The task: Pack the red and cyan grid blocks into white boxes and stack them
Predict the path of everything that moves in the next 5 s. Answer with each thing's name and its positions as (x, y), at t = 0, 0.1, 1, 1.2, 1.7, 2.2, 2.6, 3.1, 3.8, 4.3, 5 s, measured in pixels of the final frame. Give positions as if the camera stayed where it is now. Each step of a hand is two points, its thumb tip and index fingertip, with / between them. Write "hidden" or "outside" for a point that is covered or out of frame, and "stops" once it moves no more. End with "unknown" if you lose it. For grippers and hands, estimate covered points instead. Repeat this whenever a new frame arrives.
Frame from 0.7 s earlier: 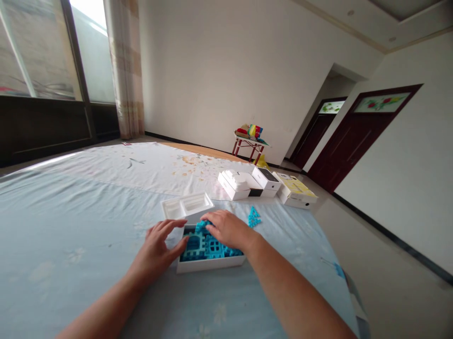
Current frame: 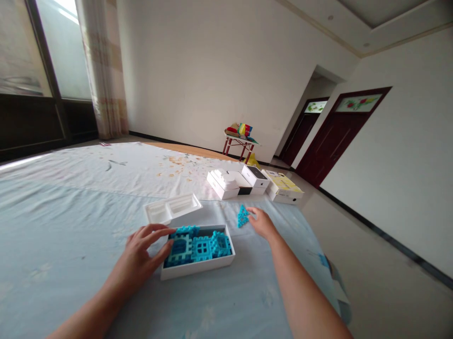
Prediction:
cyan triangular grid blocks: (243, 218) (242, 217) (245, 218) (244, 218) (243, 216) (239, 232) (238, 234) (240, 218) (242, 226) stops
right hand: (249, 216)/(244, 209) (248, 222)/(242, 212) (245, 224)/(245, 211) (244, 222)/(242, 214) (246, 211)/(245, 214) (244, 225)/(236, 220) (241, 243)/(233, 227) (242, 221)/(238, 218) (242, 227)/(241, 229) (242, 234)/(241, 221) (245, 233)/(243, 221)

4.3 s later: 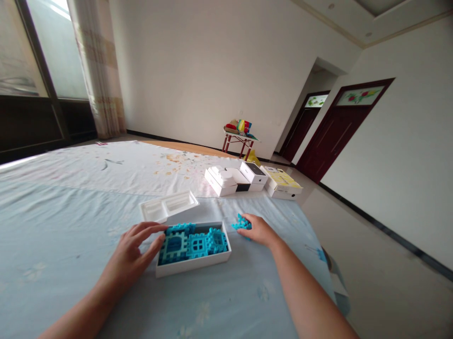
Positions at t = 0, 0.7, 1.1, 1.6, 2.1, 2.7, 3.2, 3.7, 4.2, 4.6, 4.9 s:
cyan triangular grid blocks: (242, 223) (240, 225) (240, 225) (249, 219) (248, 221) (248, 216) (211, 219) (202, 227) stops
cyan square grid block: (216, 239) (216, 239) (216, 239) (216, 239) (216, 239) (216, 239) (216, 239) (216, 239) (217, 239) (216, 235) (221, 227)
right hand: (239, 231)/(238, 218) (243, 229)/(240, 217) (244, 228)/(241, 219) (253, 215)/(252, 210) (243, 229)/(244, 220) (253, 217)/(249, 211) (223, 218)/(216, 213) (211, 227)/(201, 221) (213, 254)/(213, 233) (219, 243)/(215, 234) (231, 223)/(223, 221)

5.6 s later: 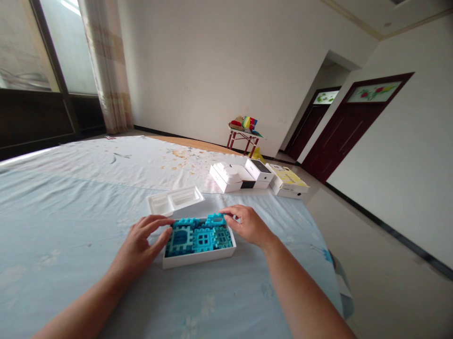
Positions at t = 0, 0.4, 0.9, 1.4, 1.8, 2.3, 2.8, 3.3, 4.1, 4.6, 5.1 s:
white molded plastic tray lid: (176, 201) (176, 201) (176, 201) (176, 201) (176, 201) (176, 201) (176, 201) (176, 201) (191, 194) (215, 219) (206, 226)
left hand: (172, 232)/(176, 223) (172, 233)/(175, 224) (172, 233)/(175, 224) (173, 233)/(177, 224) (172, 234)/(177, 223) (158, 219)/(161, 210) (124, 200)/(122, 197) (166, 209)/(160, 193) (156, 204)/(161, 197) (192, 236)/(204, 228) (182, 242)/(179, 212)
right hand: (226, 218)/(218, 214) (225, 219)/(216, 215) (219, 225)/(213, 222) (226, 224)/(212, 220) (230, 220)/(213, 214) (236, 211)/(227, 203) (244, 219)/(238, 215) (243, 221)/(236, 218) (243, 213)/(237, 210) (246, 215)/(235, 208) (238, 235)/(231, 210)

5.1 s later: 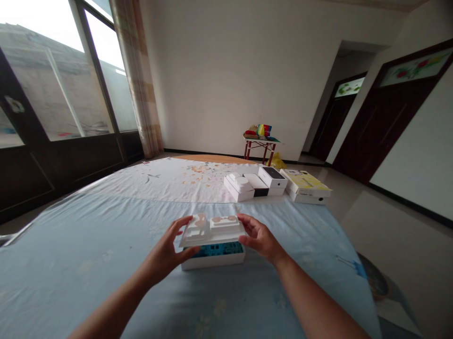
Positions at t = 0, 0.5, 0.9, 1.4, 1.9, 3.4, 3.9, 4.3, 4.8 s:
left hand: (195, 245)/(193, 220) (193, 254)/(194, 225) (193, 258)/(193, 226) (192, 256)/(195, 228) stops
right hand: (242, 239)/(238, 217) (237, 256)/(234, 225) (239, 255)/(234, 225) (238, 255)/(233, 227) (239, 253)/(237, 219) (236, 242)/(234, 224) (238, 244)/(236, 226) stops

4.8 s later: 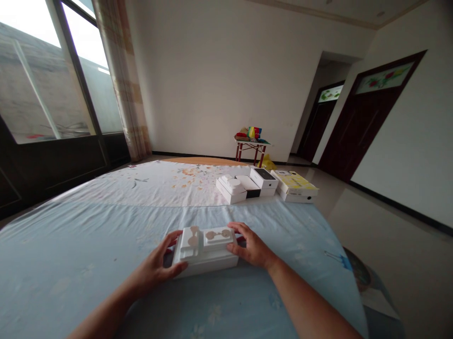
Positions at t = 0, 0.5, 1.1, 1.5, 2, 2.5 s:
white cardboard box: (205, 263) (204, 264) (204, 264) (205, 248) (209, 205) (211, 200)
white molded plastic tray lid: (205, 243) (204, 245) (205, 244) (207, 231) (211, 195) (213, 191)
left hand: (183, 262)/(183, 235) (181, 260)/(181, 233) (176, 253)/(177, 230) (170, 241)/(171, 226) (172, 244)/(173, 229) (173, 244)/(176, 231)
right hand: (230, 250)/(228, 226) (229, 273)/(228, 221) (230, 273)/(225, 224) (225, 256)/(231, 216) (215, 208)/(234, 193) (212, 204)/(232, 194)

